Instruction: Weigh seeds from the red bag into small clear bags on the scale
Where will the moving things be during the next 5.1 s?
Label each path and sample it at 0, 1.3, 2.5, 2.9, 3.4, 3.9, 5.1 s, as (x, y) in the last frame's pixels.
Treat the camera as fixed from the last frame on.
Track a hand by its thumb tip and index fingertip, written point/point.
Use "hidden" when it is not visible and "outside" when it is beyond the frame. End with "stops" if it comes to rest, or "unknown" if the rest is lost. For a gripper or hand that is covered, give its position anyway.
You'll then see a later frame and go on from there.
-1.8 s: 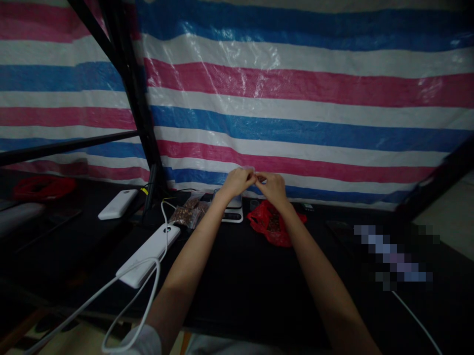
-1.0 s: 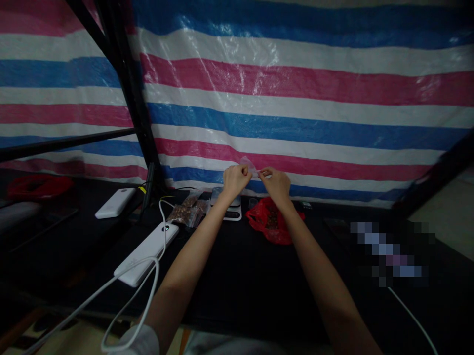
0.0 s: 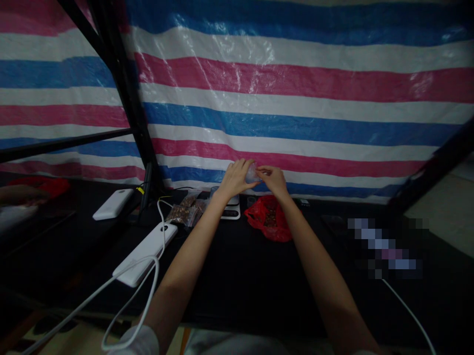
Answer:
small clear zip bag: (252, 174) (236, 193) (224, 194) stops
red plastic bag of seeds: (270, 219) (270, 219) (274, 215) (277, 209) stops
small clear plastic scoop cup: hidden hidden (274, 211) (282, 211) (278, 214) (281, 210) (283, 210)
left hand: (259, 183)/(255, 162) (242, 192)/(241, 185) (260, 200)/(259, 199) (258, 198)/(258, 196) (259, 200)/(261, 197) (258, 197)/(259, 194) (272, 202)/(258, 194)
right hand: (256, 171)/(254, 170) (247, 203)/(247, 198) (273, 218)/(271, 205) (289, 213)/(284, 205) (283, 215)/(275, 210) (285, 213)/(281, 210) (289, 214)/(285, 205)

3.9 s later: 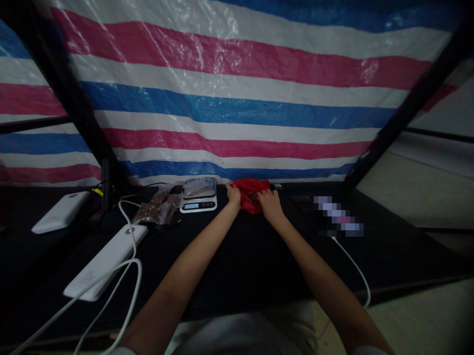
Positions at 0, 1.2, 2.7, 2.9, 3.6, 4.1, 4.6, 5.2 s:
red plastic bag of seeds: (250, 195) (251, 195) (250, 194) (249, 194) (251, 193) (245, 193) (240, 198) (240, 198)
small clear plastic scoop cup: (256, 196) (259, 196) (261, 195) (257, 196) (263, 196) (263, 190) (239, 176) (219, 178)
left hand: (235, 186)/(235, 182) (248, 189)/(235, 183) (241, 188)/(238, 185) (242, 187)/(240, 185) (250, 188)/(250, 184) (244, 189)/(235, 181) (209, 188)/(201, 178) (213, 189)/(209, 178)
right hand: (260, 198)/(256, 196) (264, 199)/(260, 191) (266, 199)/(262, 190) (265, 197)/(260, 193) (260, 202)/(257, 192) (257, 195)/(257, 186) (235, 182)/(234, 174) (219, 182)/(217, 176)

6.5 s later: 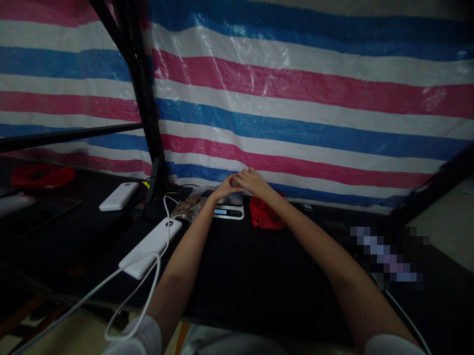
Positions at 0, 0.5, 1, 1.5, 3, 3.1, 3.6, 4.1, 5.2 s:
small clear plastic scoop cup: (237, 181) (267, 186) (281, 225) (283, 222) (275, 204) stops
left hand: (243, 190)/(241, 177) (243, 198)/(242, 180) (282, 213)/(289, 205) (261, 204)/(259, 201) (260, 197)/(262, 198) (260, 197)/(263, 198) (264, 194)/(264, 197) (266, 195)/(266, 197) (266, 200)/(267, 200)
right hand: (240, 182)/(236, 180) (266, 191)/(263, 183) (282, 233)/(278, 222) (282, 227)/(279, 219) (280, 202)/(277, 203) (279, 203)/(276, 203) (275, 206)/(273, 200) (275, 208)/(273, 201) (278, 208)/(277, 204)

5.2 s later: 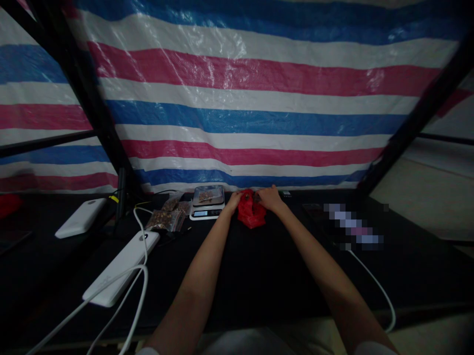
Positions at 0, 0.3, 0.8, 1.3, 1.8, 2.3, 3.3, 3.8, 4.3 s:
small clear plastic scoop cup: (257, 197) (258, 196) (261, 196) (259, 195) (260, 195) (265, 189) (238, 188) (229, 181) (223, 181)
left hand: (246, 193)/(248, 193) (246, 192)/(249, 191) (249, 192)/(251, 190) (245, 191)/(247, 191) (243, 191)/(244, 191) (245, 188)/(245, 188) (218, 201)/(217, 191) (222, 188)/(224, 183) unknown
right hand: (258, 200)/(257, 196) (259, 200)/(260, 195) (258, 202)/(257, 195) (258, 203)/(257, 196) (260, 203)/(260, 196) (263, 196)/(259, 188) (237, 196)/(232, 187) (231, 184)/(227, 175) (224, 176)/(223, 176)

